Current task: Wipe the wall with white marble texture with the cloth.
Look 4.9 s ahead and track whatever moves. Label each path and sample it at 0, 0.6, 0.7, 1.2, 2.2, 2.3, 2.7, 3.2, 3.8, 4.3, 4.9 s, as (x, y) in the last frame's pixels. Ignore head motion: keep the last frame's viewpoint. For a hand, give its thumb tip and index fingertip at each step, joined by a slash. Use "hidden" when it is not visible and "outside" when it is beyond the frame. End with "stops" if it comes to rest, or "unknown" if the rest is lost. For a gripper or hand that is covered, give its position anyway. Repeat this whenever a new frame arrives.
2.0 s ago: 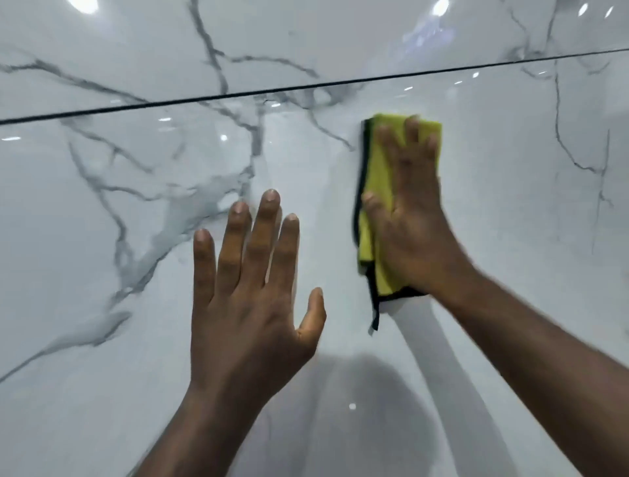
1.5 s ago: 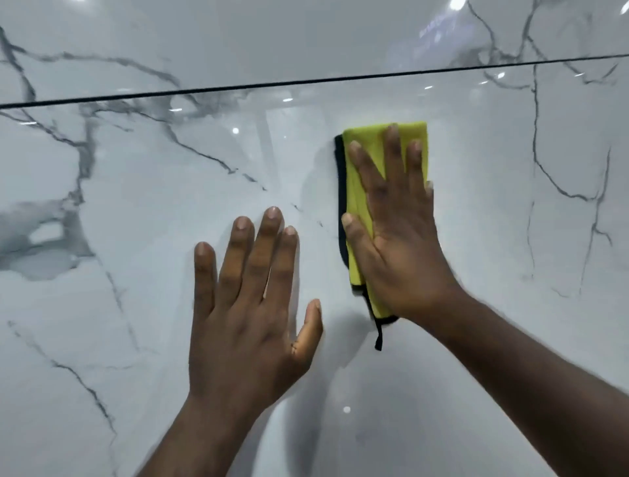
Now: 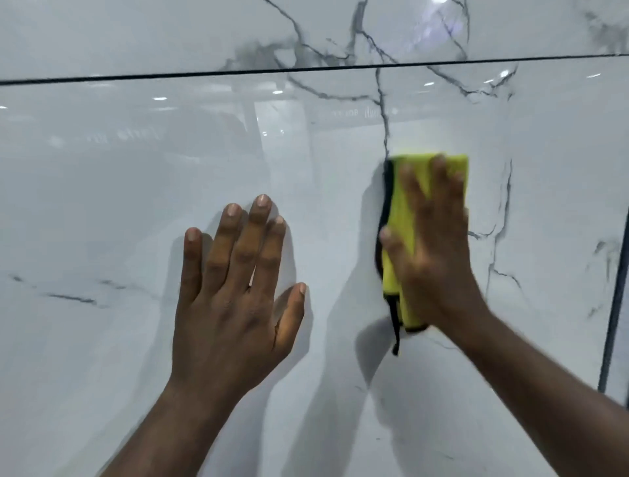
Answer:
yellow cloth with black trim: (423, 240) (470, 191) (458, 239) (549, 213) outside (624, 167) outside (626, 198) (611, 291) (614, 268) (598, 199)
left hand: (291, 276)/(264, 213) (362, 264)/(337, 198) (367, 261)/(345, 196) (455, 241)/(449, 181) (523, 223)/(531, 171) (536, 218)/(544, 165) (535, 228)/(540, 180) (533, 233)/(540, 187) (540, 238)/(546, 190) (541, 240)/(548, 191) (538, 235)/(548, 188)
right hand: (390, 218)/(414, 158) (434, 193)/(459, 137) (430, 242)/(440, 188) (524, 205)/(541, 153) (611, 151)/outside (593, 166)/(615, 117) (610, 144)/outside (591, 214)/(610, 173) (598, 262)/outside (617, 246)/outside (577, 207)/(602, 176)

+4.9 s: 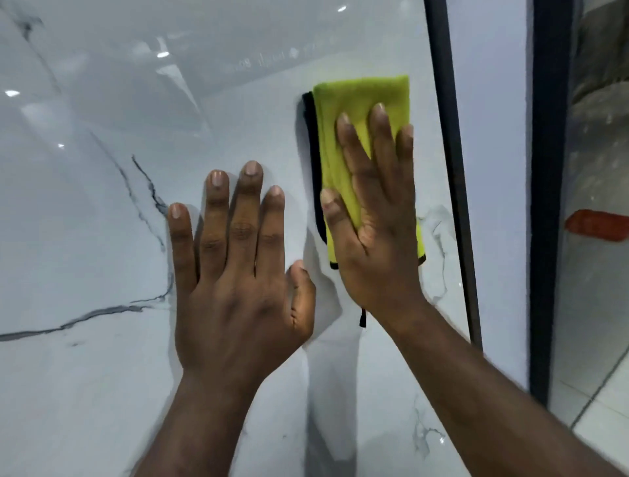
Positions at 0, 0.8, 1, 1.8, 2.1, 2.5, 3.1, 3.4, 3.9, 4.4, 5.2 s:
yellow cloth with black trim: (366, 172) (225, 279) (272, 301) (235, 348) (102, 363) outside outside outside outside hidden hidden
left hand: (284, 254)/(259, 183) (46, 384)/outside (37, 414)/outside (48, 406)/outside outside outside outside outside outside unknown
right hand: (341, 190)/(361, 134) (199, 298)/(210, 229) (238, 283)/(287, 222) (200, 333)/(241, 272) (86, 387)/(80, 323) outside outside outside outside unknown

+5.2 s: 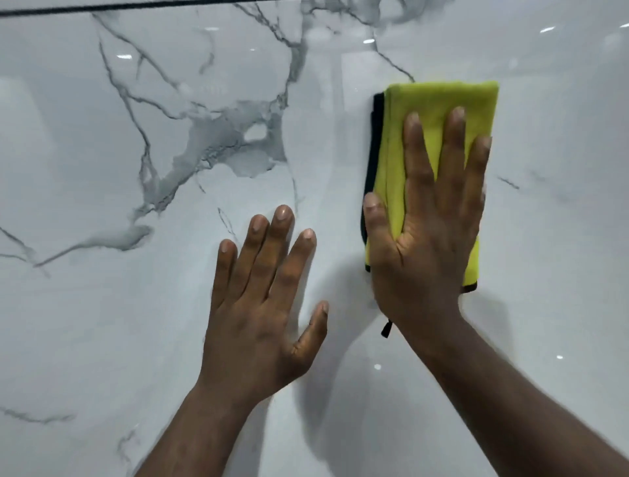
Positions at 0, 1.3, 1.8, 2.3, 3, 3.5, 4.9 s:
yellow cloth with black trim: (429, 185) outside outside outside outside (199, 352) (531, 279)
left hand: (314, 292)/(295, 228) outside outside outside outside (70, 371)/(40, 308) (399, 302)/(408, 246)
right hand: (378, 197)/(418, 128) outside outside outside (5, 409)/outside (197, 341)/(198, 280) (502, 270)/(559, 214)

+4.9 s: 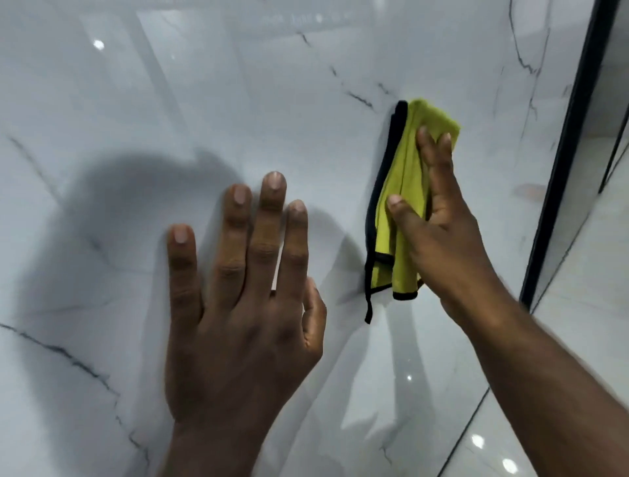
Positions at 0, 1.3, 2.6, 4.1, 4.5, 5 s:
yellow cloth with black trim: (409, 199) (512, 126) (571, 94) (580, 85) (575, 92) (574, 119)
left hand: (294, 276)/(280, 202) (435, 172)/(444, 117) (528, 116)/(527, 75) (542, 115)/(547, 82) stops
right hand: (381, 199)/(415, 122) (485, 131)/(523, 81) (551, 92)/(576, 53) (563, 103)/(579, 67) (561, 110)/(575, 79) (560, 124)/(575, 97)

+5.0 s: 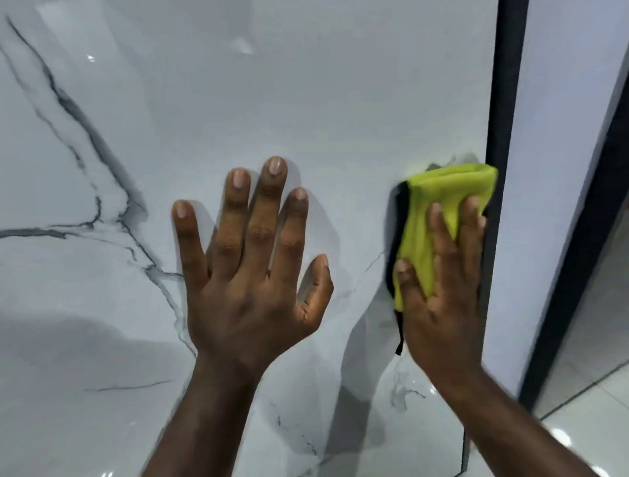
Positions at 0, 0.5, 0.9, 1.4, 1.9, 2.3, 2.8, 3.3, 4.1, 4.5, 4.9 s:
yellow cloth with black trim: (442, 246) (471, 215) (457, 232) (389, 235) (183, 299) (221, 258) (219, 291) (231, 379) (58, 341) outside outside
left hand: (305, 250)/(275, 192) (306, 251)/(277, 191) (306, 250)/(279, 189) (216, 282)/(214, 223) (77, 353)/(26, 295) (92, 353)/(38, 296) (92, 353)/(38, 294) (95, 355)/(46, 295) outside outside outside
right hand: (415, 248)/(451, 193) (433, 219)/(486, 162) (425, 231)/(478, 180) (346, 245)/(384, 185) (170, 320)/(165, 256) (198, 274)/(212, 199) (196, 336)/(212, 279) (203, 389)/(233, 343) (58, 359)/(31, 300) outside outside

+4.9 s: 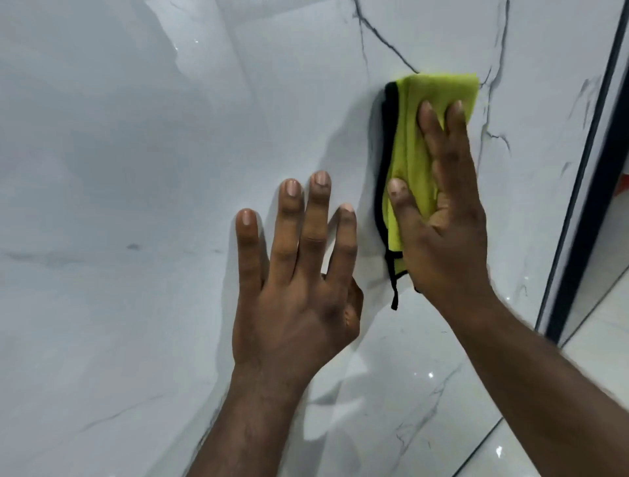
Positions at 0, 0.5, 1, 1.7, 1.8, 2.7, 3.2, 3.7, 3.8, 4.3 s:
yellow cloth with black trim: (427, 175) (420, 187) (363, 257) (294, 351) (238, 315) (64, 440) outside outside outside outside
left hand: (325, 263)/(327, 202) (327, 262)/(328, 199) (231, 343)/(229, 277) (75, 434)/(66, 365) (76, 434)/(65, 366) outside outside outside outside unknown
right hand: (402, 184)/(433, 116) (395, 227)/(428, 168) (331, 280)/(361, 222) (269, 315)/(319, 262) (206, 315)/(230, 242) (50, 451)/(35, 388) outside/(12, 453) outside outside unknown

